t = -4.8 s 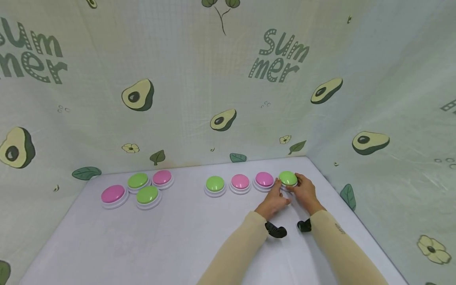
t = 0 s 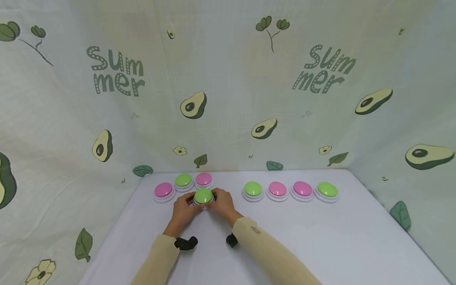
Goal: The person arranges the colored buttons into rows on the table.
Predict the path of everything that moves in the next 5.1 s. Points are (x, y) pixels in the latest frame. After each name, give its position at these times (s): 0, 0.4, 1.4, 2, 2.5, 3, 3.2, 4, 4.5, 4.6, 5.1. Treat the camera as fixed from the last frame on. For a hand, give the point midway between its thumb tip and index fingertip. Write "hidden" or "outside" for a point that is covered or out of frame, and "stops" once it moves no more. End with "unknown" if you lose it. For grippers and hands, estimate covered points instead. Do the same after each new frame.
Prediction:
green button with white base: (203, 197) (214, 201) (257, 212) stops
light pink button with white base: (204, 180) (204, 180) (204, 180) (204, 180) (204, 180) (204, 180) (204, 180) (206, 180) (210, 192) (211, 194) (214, 203)
left hand: (199, 202) (211, 205) (254, 217) (253, 216) (253, 216) (235, 203) (216, 188) (204, 182) (210, 194) (210, 196) (209, 205)
right hand: (209, 201) (220, 205) (264, 217) (265, 217) (265, 217) (263, 215) (259, 206) (224, 206) (222, 207) stops

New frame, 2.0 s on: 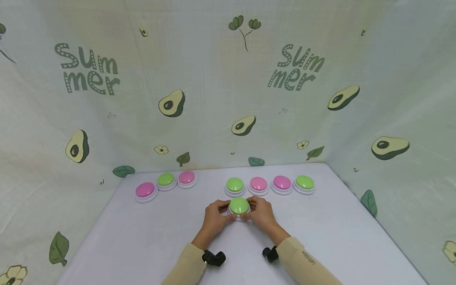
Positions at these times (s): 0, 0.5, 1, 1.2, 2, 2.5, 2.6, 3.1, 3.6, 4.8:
light pink button with white base: (187, 178) (187, 178) (187, 178) (187, 178) (188, 178) (192, 190) (193, 192) (196, 200) (197, 203) (249, 196)
left hand: (234, 211) (233, 212) (216, 199) (197, 185) (187, 180) (192, 191) (192, 194) (190, 202) (191, 207) (245, 198)
right hand: (245, 212) (245, 211) (243, 209) (239, 201) (205, 203) (203, 204) (204, 203) (201, 202) (202, 205) (256, 198)

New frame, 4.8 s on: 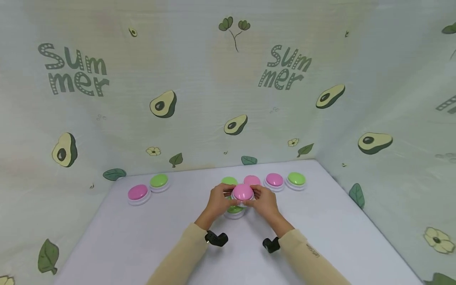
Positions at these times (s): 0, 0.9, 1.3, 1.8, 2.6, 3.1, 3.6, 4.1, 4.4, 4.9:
light pink button with white base: (242, 194) (259, 200) stops
left hand: (239, 196) (256, 201) (256, 203) (256, 203) (246, 194) (196, 183) (137, 183) (130, 193) (132, 195) (140, 201)
right hand: (249, 196) (265, 203) (265, 204) (265, 204) (265, 204) (255, 197) (220, 197) (203, 203) (202, 204) (199, 207)

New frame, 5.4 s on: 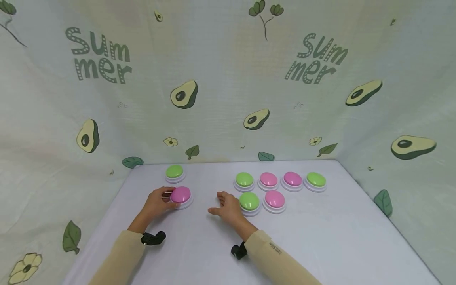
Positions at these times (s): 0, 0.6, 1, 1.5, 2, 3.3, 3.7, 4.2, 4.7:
magenta button with white base: (180, 196) (204, 199) (207, 199) (218, 194) (242, 189) (301, 192) (304, 197) stops
left hand: (175, 199) (198, 201) (202, 203) (213, 196) (238, 191) (295, 195) (304, 203) (306, 206) (306, 207)
right hand: (213, 203) (211, 203) (213, 202) (223, 197) (248, 192) (307, 196) (310, 201) stops

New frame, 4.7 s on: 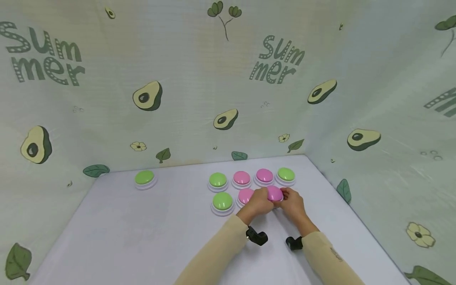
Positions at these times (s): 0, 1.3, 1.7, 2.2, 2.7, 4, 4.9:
green button with white base: (145, 178) (145, 178) (143, 176) (145, 176) (160, 184) (182, 199) (209, 188)
left hand: (276, 202) (175, 172) (139, 175) (140, 178) (157, 186) (175, 203) (202, 192)
right hand: (280, 199) (212, 193) (187, 205) (186, 205) (185, 205) (186, 203) (215, 190)

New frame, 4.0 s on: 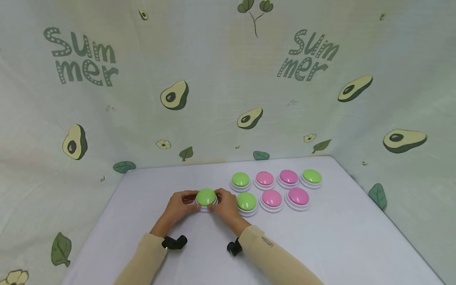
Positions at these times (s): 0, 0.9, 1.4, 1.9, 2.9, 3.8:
green button with white base: (206, 199) (234, 188) (270, 185) (304, 185) (327, 196) (327, 197)
left hand: (199, 202) (227, 192) (263, 190) (297, 193) (331, 209) (330, 211)
right hand: (211, 202) (240, 191) (277, 188) (313, 189) (334, 199) (334, 199)

